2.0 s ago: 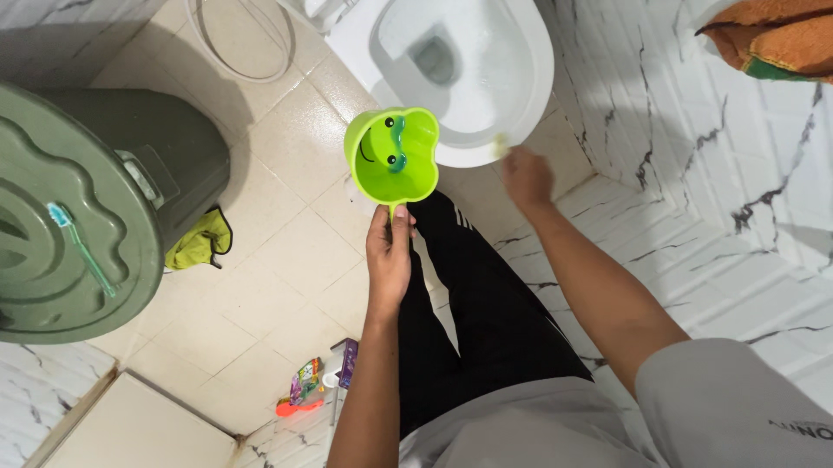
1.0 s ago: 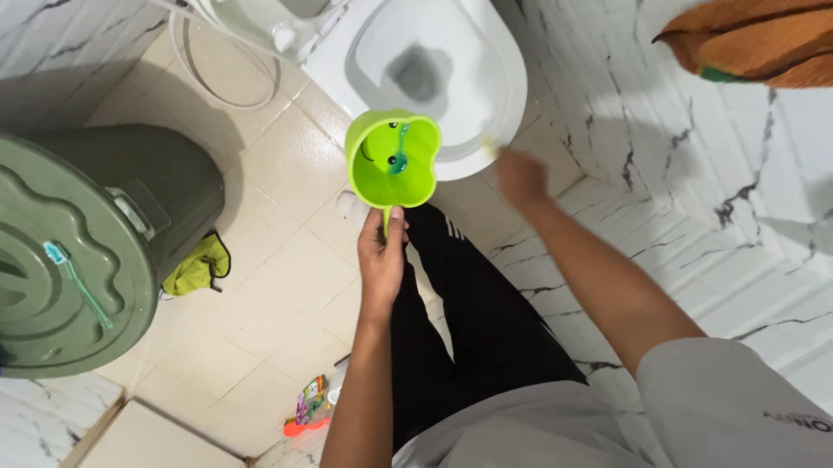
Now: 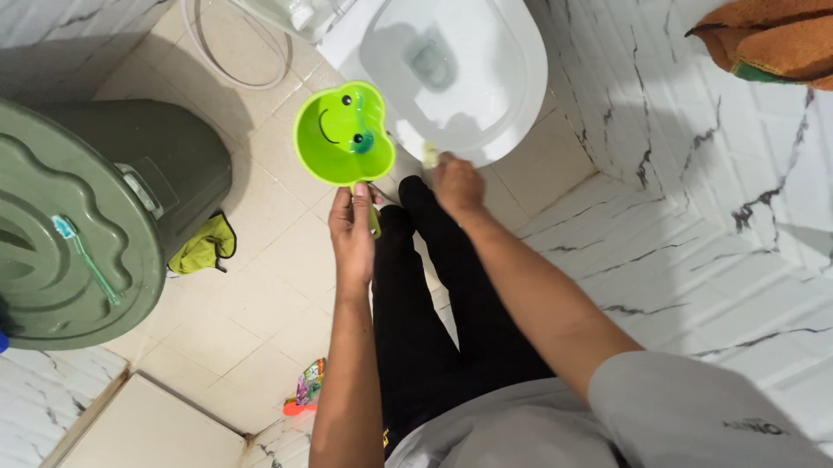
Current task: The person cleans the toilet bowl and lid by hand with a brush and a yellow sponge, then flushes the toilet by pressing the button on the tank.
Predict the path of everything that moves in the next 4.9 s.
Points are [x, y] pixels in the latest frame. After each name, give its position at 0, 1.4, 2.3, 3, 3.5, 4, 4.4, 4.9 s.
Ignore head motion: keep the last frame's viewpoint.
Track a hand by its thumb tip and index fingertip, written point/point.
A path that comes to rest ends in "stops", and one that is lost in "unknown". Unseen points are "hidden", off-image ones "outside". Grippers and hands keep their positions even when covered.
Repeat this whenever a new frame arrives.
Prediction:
green smiley-face water dipper: [344, 137] [363, 139] [376, 122] [371, 124] [340, 117] [327, 125] [323, 126] [314, 136]
small pale yellow brush: [433, 156] [518, 104] [518, 138] [517, 46] [499, 20] outside outside hidden
left hand: [361, 185]/[377, 190] [371, 186]/[384, 183] [385, 172]/[396, 166] [380, 173]/[392, 168] [355, 166]/[371, 164] [343, 172]/[360, 165] [337, 174]/[356, 173] [329, 182]/[346, 175]
right hand: [440, 167]/[441, 166] [533, 111]/[528, 109] [527, 149]/[526, 147] [537, 51]/[531, 50] [520, 24]/[516, 27] [511, 3]/outside outside outside

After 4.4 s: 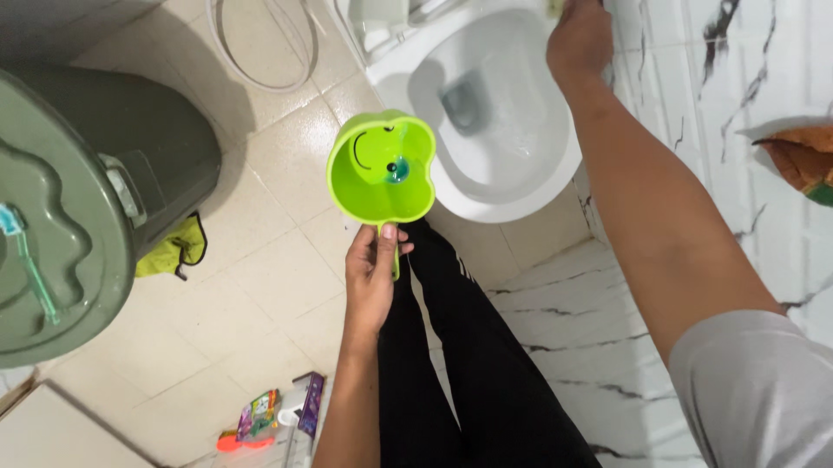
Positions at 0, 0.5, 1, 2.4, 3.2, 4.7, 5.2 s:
green smiley-face water dipper: [381, 170] [367, 177] [342, 188] [303, 204] [396, 241] [479, 167] [466, 165]
small pale yellow brush: [557, 7] hidden hidden [429, 102] [529, 195] [569, 159] [539, 125]
left hand: [389, 226]/[406, 224] [376, 231]/[391, 223] [357, 238]/[373, 231] [313, 255]/[334, 251] [398, 298]/[409, 289] [463, 212]/[466, 217] [454, 213]/[456, 221]
right hand: [572, 4]/[565, 10] [552, 6]/outside [493, 54]/[478, 15] [439, 135]/[439, 128] [529, 219]/[527, 210] [582, 169]/[578, 157] unknown

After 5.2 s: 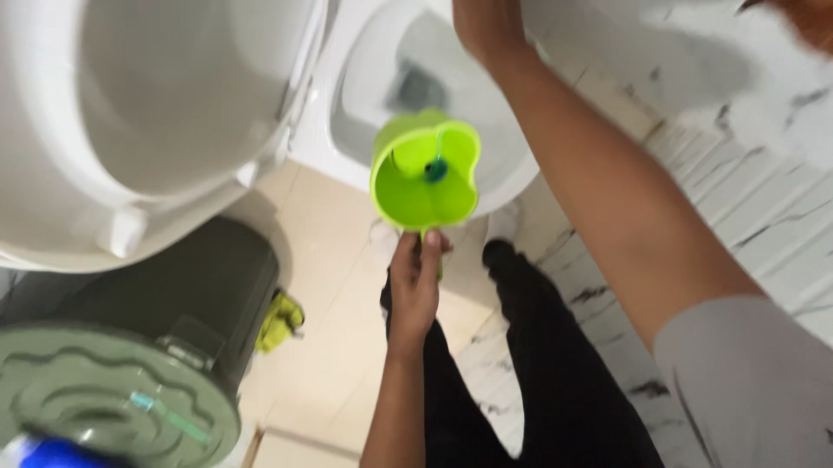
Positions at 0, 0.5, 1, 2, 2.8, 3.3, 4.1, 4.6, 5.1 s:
green smiley-face water dipper: [424, 174] [392, 190] [354, 226] [276, 262] [294, 274] [306, 286] [286, 290] [286, 296] [325, 289]
small pale yellow brush: [506, 58] [445, 43] [378, 27] [318, 82] [479, 137] [409, 170] hidden hidden [430, 151]
left hand: [433, 232]/[444, 232] [410, 246]/[426, 243] [376, 278]/[397, 273] [312, 298]/[327, 283] [326, 309]/[343, 294] [338, 323]/[351, 306] [321, 328]/[339, 315] [320, 334]/[332, 313] [361, 332]/[373, 316]

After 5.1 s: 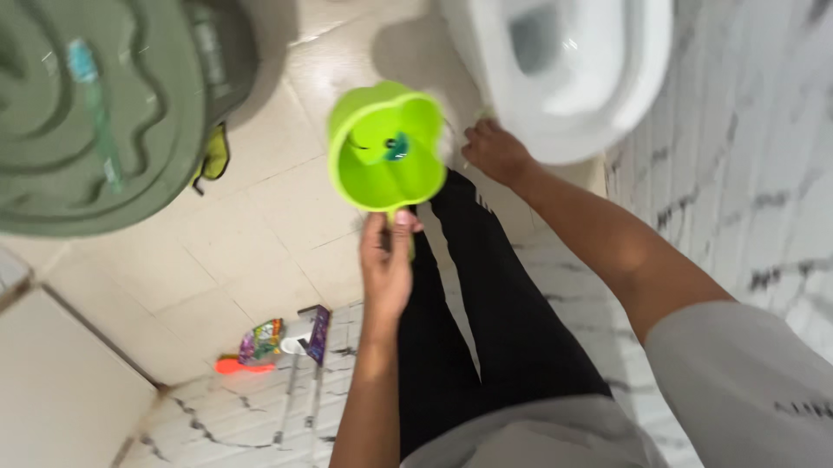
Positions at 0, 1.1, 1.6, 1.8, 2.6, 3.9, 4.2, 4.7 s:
green smiley-face water dipper: [388, 149] [498, 138] [502, 134] [508, 136] [484, 119] [449, 324] outside outside
small pale yellow brush: [487, 116] [577, 153] [625, 130] [572, 155] [650, 26] outside outside outside
left hand: [402, 212]/[411, 207] [501, 204]/[506, 204] [505, 199]/[509, 202] [508, 195]/[513, 196] [488, 175]/[492, 181] [459, 419]/[472, 397] outside outside
right hand: [482, 151]/[477, 147] [577, 154]/[574, 149] [617, 134]/[613, 131] [592, 150]/[589, 142] [650, 29]/[650, 22] outside outside outside

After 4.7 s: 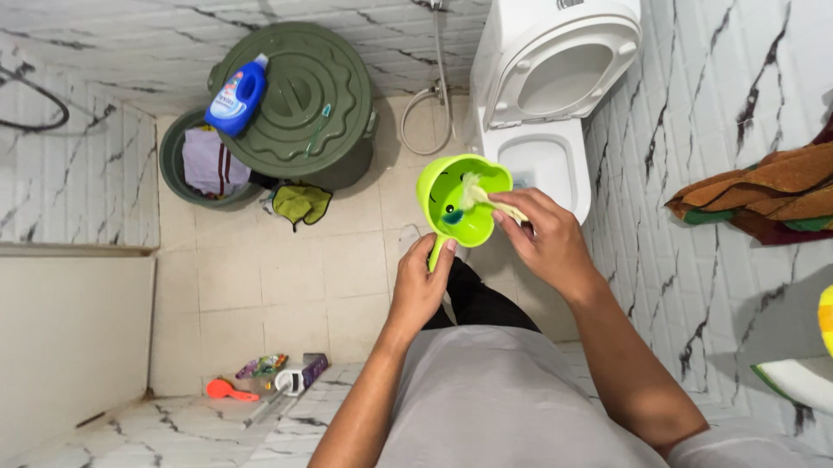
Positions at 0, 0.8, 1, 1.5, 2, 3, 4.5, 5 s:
green smiley-face water dipper: [462, 202] [499, 218] [524, 221] [519, 200] [503, 148] [464, 156] stops
small pale yellow brush: [491, 200] [515, 218] [536, 221] [551, 194] [562, 149] [512, 105] [505, 131] [502, 127]
left hand: [452, 242]/[449, 245] [482, 243]/[475, 257] [508, 246]/[499, 254] [507, 224]/[500, 235] [491, 174]/[489, 182] [457, 178]/[459, 192] stops
right hand: [501, 212]/[497, 193] [514, 222]/[515, 212] [534, 228]/[535, 217] [558, 192]/[559, 195] [574, 141]/[569, 149] [510, 101]/[511, 95] [506, 133]/[506, 125] [500, 124]/[500, 119]

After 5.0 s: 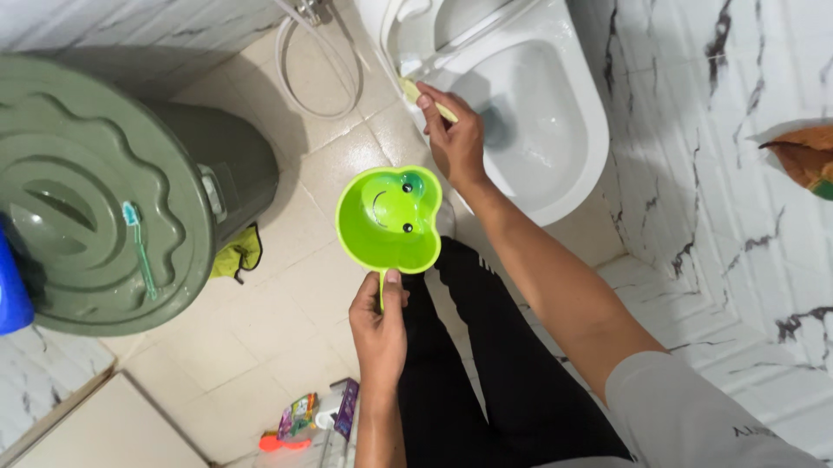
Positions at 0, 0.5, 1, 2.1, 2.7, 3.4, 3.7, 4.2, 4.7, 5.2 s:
green smiley-face water dipper: [389, 221] [394, 221] [395, 222] [401, 217] [395, 223] [420, 196] [425, 198] [438, 197] [439, 196] [443, 204]
small pale yellow brush: [427, 100] [452, 85] [458, 89] [530, 52] [497, 56] [563, 18] outside outside outside outside
left hand: [393, 275]/[407, 281] [397, 272]/[411, 280] [398, 272]/[412, 281] [404, 269]/[417, 271] [398, 273]/[409, 278] [422, 252]/[433, 266] [427, 251]/[440, 260] [438, 252]/[449, 263] [440, 254]/[451, 266] [443, 257]/[456, 262]
right hand: [422, 98]/[419, 83] [445, 91]/[443, 76] [453, 92]/[452, 75] [523, 51]/[521, 41] [505, 45]/[489, 45] [562, 14]/[561, 1] outside outside outside outside

